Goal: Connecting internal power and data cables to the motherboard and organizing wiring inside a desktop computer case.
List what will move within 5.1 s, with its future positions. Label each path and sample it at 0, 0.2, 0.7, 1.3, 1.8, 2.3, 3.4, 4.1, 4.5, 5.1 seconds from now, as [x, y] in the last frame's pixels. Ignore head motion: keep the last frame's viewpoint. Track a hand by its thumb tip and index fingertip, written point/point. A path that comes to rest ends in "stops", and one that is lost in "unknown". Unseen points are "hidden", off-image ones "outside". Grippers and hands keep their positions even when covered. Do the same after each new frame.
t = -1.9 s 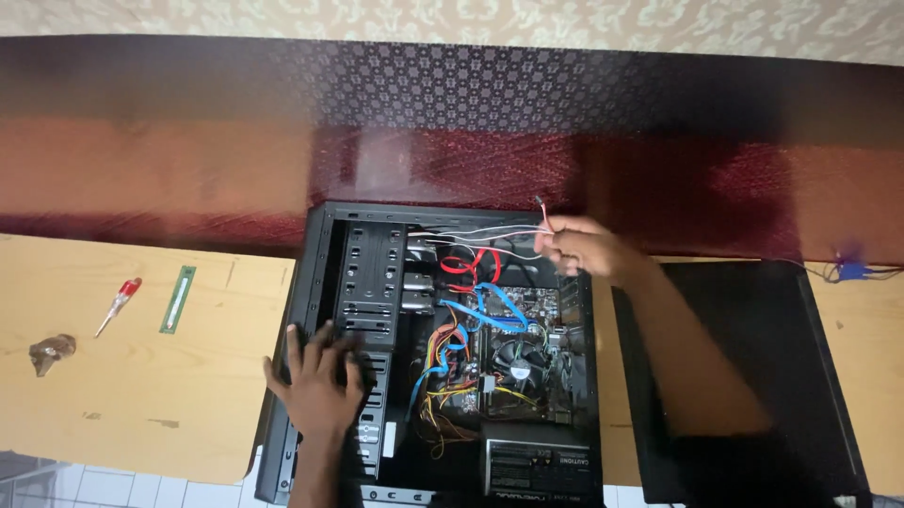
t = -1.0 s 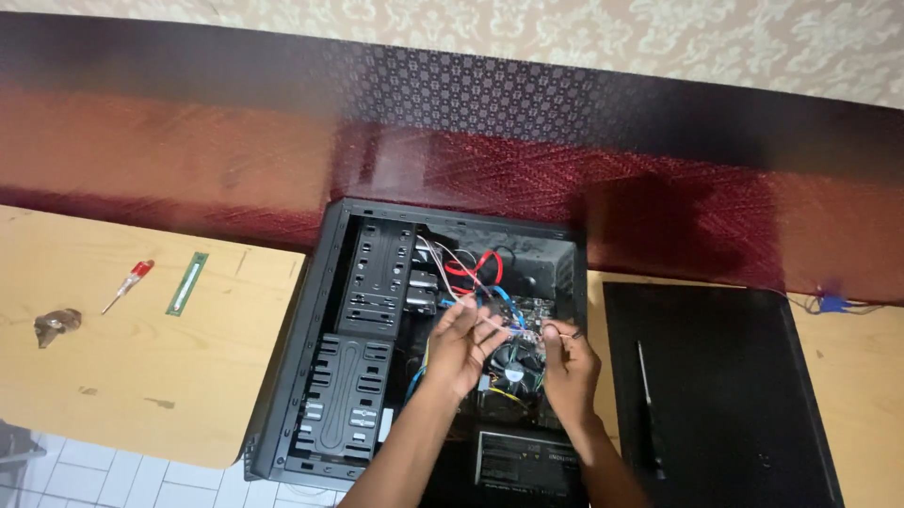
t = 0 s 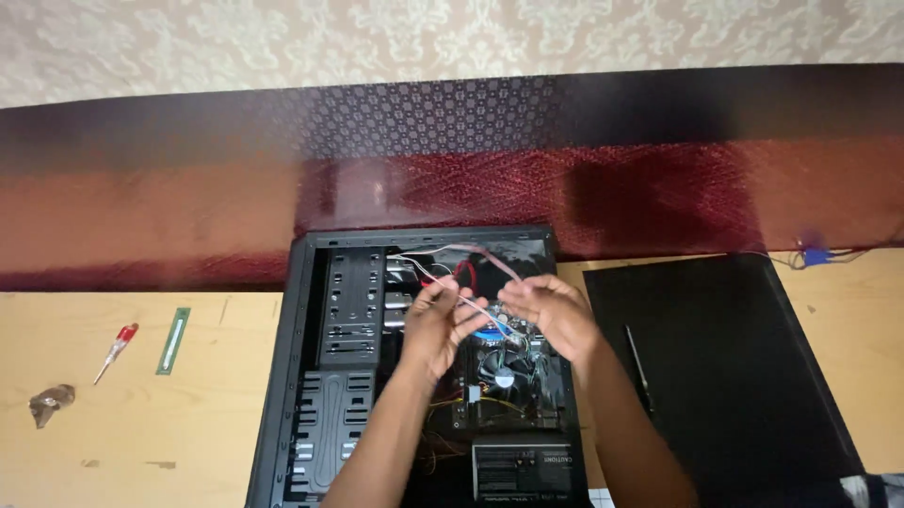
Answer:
bunch of thin white and red front-panel wires: [463, 282] [460, 293] [461, 294] [460, 302] [464, 303] [459, 313] [455, 330] stops
left hand: [452, 287]/[452, 277] [473, 302]/[466, 285] [478, 316]/[467, 293] [466, 310]/[466, 296] [467, 315]/[470, 302] [476, 364]/[470, 337] [456, 394]/[462, 378] [476, 399]/[464, 361] [471, 402]/[461, 360] [462, 405]/[454, 361]
right hand: [524, 286]/[523, 281] [520, 323]/[510, 312] [486, 296]/[499, 302] [512, 341]/[504, 327] [508, 370]/[501, 372] [499, 383]/[495, 382] [491, 398]/[491, 398] [502, 364]/[505, 369] [499, 364]/[504, 369] [493, 374]/[491, 369]

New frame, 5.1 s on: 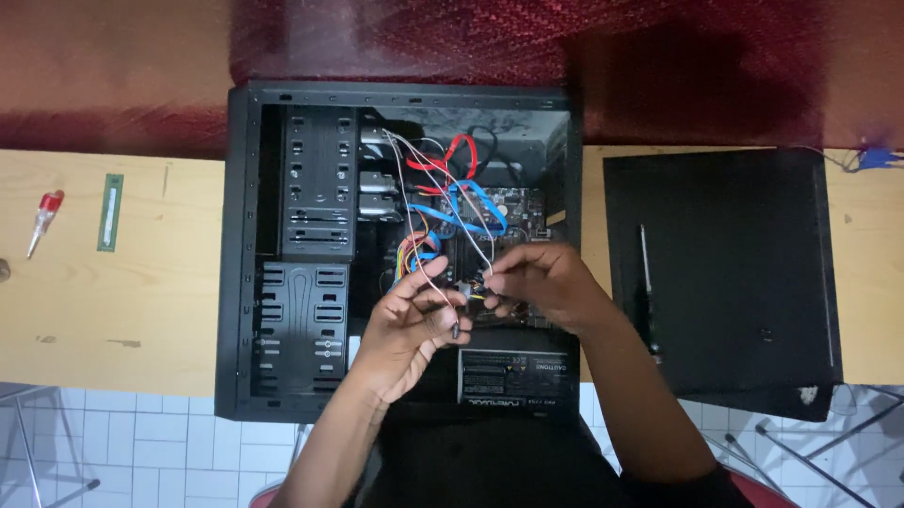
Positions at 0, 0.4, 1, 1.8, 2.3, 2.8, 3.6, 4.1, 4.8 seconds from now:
bunch of thin white and red front-panel wires: [446, 223] [440, 221] [441, 223] [434, 201] [428, 213] [454, 217] [496, 128] [481, 143] [484, 130]
red SATA data cable: [448, 161] [448, 161] [448, 161] [448, 161] [448, 161] [448, 161] [448, 161] [427, 179] [422, 174]
left hand: [453, 317]/[445, 264] [451, 305]/[433, 258] [456, 299]/[437, 259] [459, 289]/[438, 253] [462, 294]/[443, 267] [511, 296]/[488, 267] [484, 188]/[502, 150] [461, 261]/[457, 238] [450, 229]/[463, 210]
right hand: [492, 283]/[490, 277] [475, 288]/[477, 282] [470, 291]/[472, 288] [525, 197]/[523, 184] [517, 160]/[511, 150] [505, 277]/[503, 277] [556, 191]/[549, 175] [528, 190]/[523, 181] [496, 200]/[496, 189]

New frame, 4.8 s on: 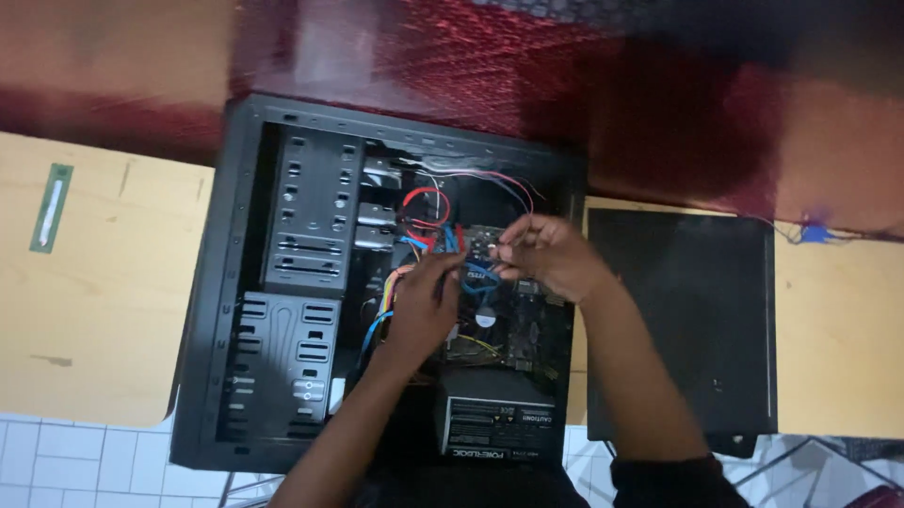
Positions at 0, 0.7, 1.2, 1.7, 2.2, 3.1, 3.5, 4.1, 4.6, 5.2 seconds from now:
bunch of thin white and red front-panel wires: [497, 179] [511, 202] [510, 206] [433, 189] [445, 191] [497, 169] [463, 207] [479, 159] [476, 170] [484, 166]
blue SATA data cable: [480, 275] [483, 253] [483, 253] [483, 253] [483, 253] [483, 253] [501, 265] [461, 264] [495, 269] [502, 270]
left hand: [453, 273]/[468, 255] [494, 285]/[492, 264] [481, 269]/[484, 266] [427, 264]/[430, 262] [447, 275]/[449, 273] [488, 259]/[509, 231] [472, 273]/[466, 257] [430, 312]/[431, 303] [424, 298]/[431, 296] [428, 302]/[443, 295]
right hand: [502, 250]/[501, 237] [504, 263]/[508, 251] [492, 268]/[488, 248] [477, 198]/[478, 193] [472, 198]/[478, 198] [520, 224]/[517, 211] [500, 216]/[496, 206] [499, 209]/[493, 204] [505, 216]/[493, 212] [513, 215]/[499, 209]

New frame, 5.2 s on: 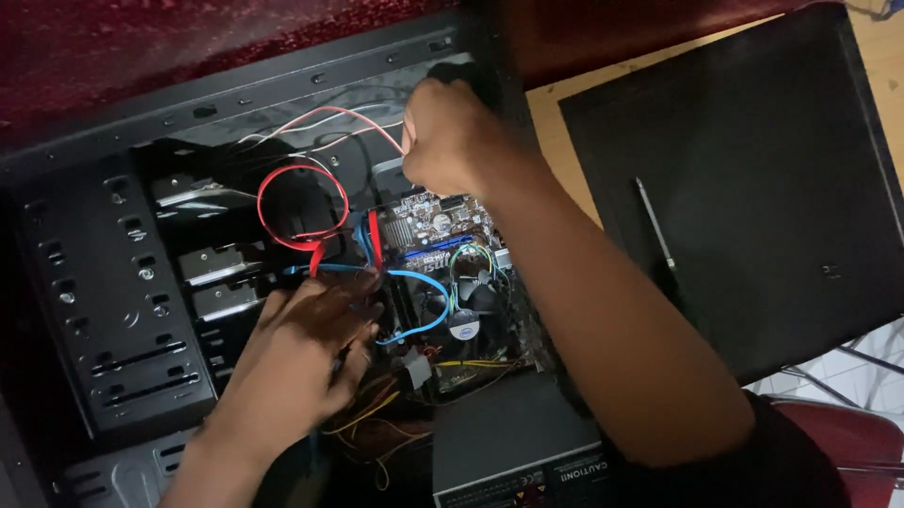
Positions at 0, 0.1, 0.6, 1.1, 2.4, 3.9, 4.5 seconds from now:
bunch of thin white and red front-panel wires: [346, 113] [346, 114] [355, 126] [356, 99] [334, 141] [349, 155] [345, 176]
blue SATA data cable: [421, 278] [421, 278] [411, 281] [413, 264] [371, 266] [403, 270] [406, 271]
right hand: [429, 170]/[407, 169] [428, 169]/[406, 170] [428, 164]/[428, 157] [415, 177]/[401, 175] [417, 179]/[406, 184] [433, 185]/[421, 184] [426, 193]/[420, 192]

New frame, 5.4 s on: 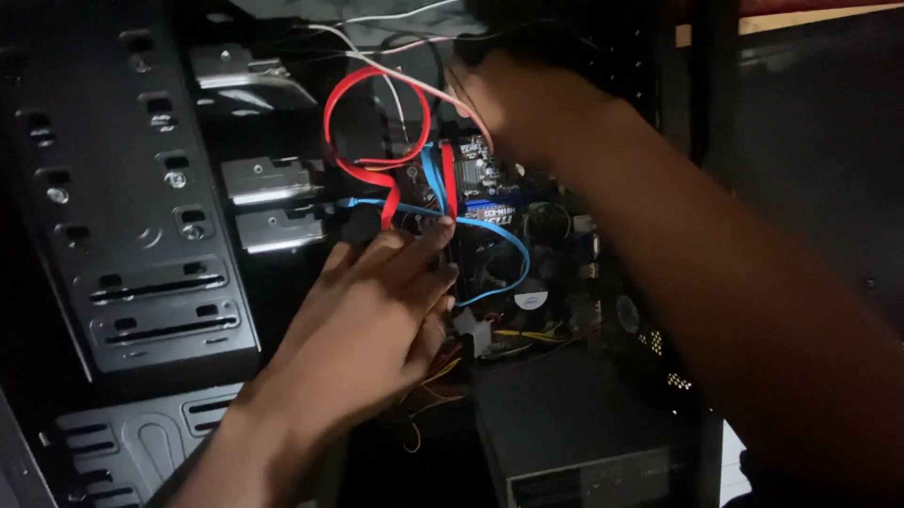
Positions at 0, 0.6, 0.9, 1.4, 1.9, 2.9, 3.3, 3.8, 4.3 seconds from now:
black open desktop computer case: [353, 254] [353, 254] [353, 254] [353, 254] [344, 314] [389, 361] [449, 305] [443, 298] [460, 322]
bunch of thin white and red front-panel wires: [424, 85] [425, 84] [419, 83] [423, 96] [640, 281] stops
blue SATA data cable: [492, 226] [489, 226] [489, 227] [495, 235] [535, 408] stops
red SATA data cable: [377, 127] [385, 125] [390, 127] [387, 141] [588, 276] stops
left hand: [430, 321]/[447, 280] [433, 317]/[450, 281] [434, 316]/[447, 281] [430, 318]/[453, 280] outside outside [187, 320]/[139, 221] [183, 281]/[97, 192] outside
right hand: [457, 144]/[461, 101] [494, 159]/[479, 130] [476, 157]/[473, 121] [490, 164]/[469, 132] outside [720, 378]/[718, 308] [693, 439]/[740, 380] [705, 454]/[756, 429] [728, 498]/[791, 471]

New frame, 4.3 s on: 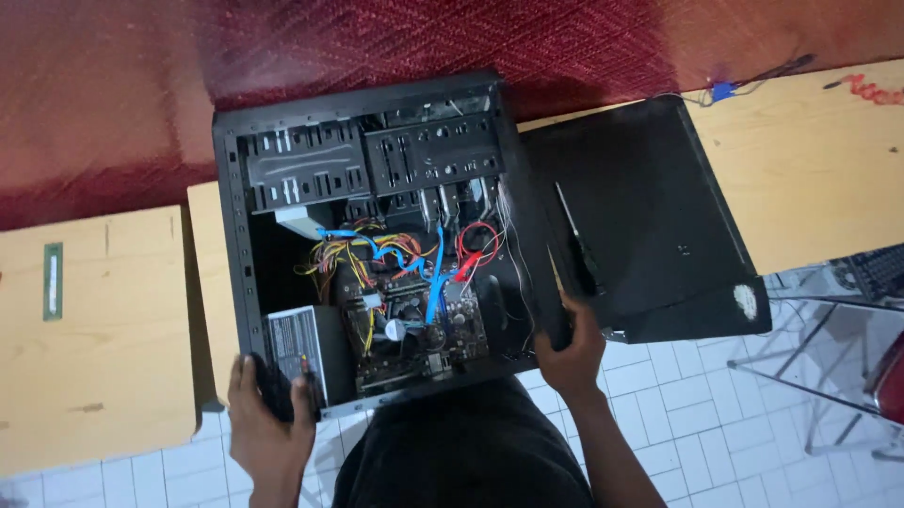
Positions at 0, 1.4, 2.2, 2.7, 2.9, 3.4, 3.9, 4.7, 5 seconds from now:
bunch of thin white and red front-panel wires: [506, 233] [506, 233] [495, 236] [483, 253] [481, 261] [488, 261] [490, 250] stops
blue SATA data cable: [436, 282] [434, 248] [427, 261] [439, 262] [439, 262] [439, 262] [439, 262] [432, 276] [429, 276]
left hand: [295, 377]/[245, 353] [432, 305]/[449, 280] [423, 308]/[451, 285] [446, 299]/[466, 276] [455, 312]/[462, 292] [454, 309]/[461, 293] [463, 325]/[490, 306] [449, 331]/[475, 313] [442, 337]/[457, 318]
right hand: [540, 325]/[561, 296] [498, 303]/[488, 296] [500, 290]/[505, 293] [475, 307]/[472, 301] [471, 308]/[467, 320] [472, 315]/[458, 317] [494, 280]/[493, 272] [481, 300]/[486, 292] [487, 300]/[487, 295]

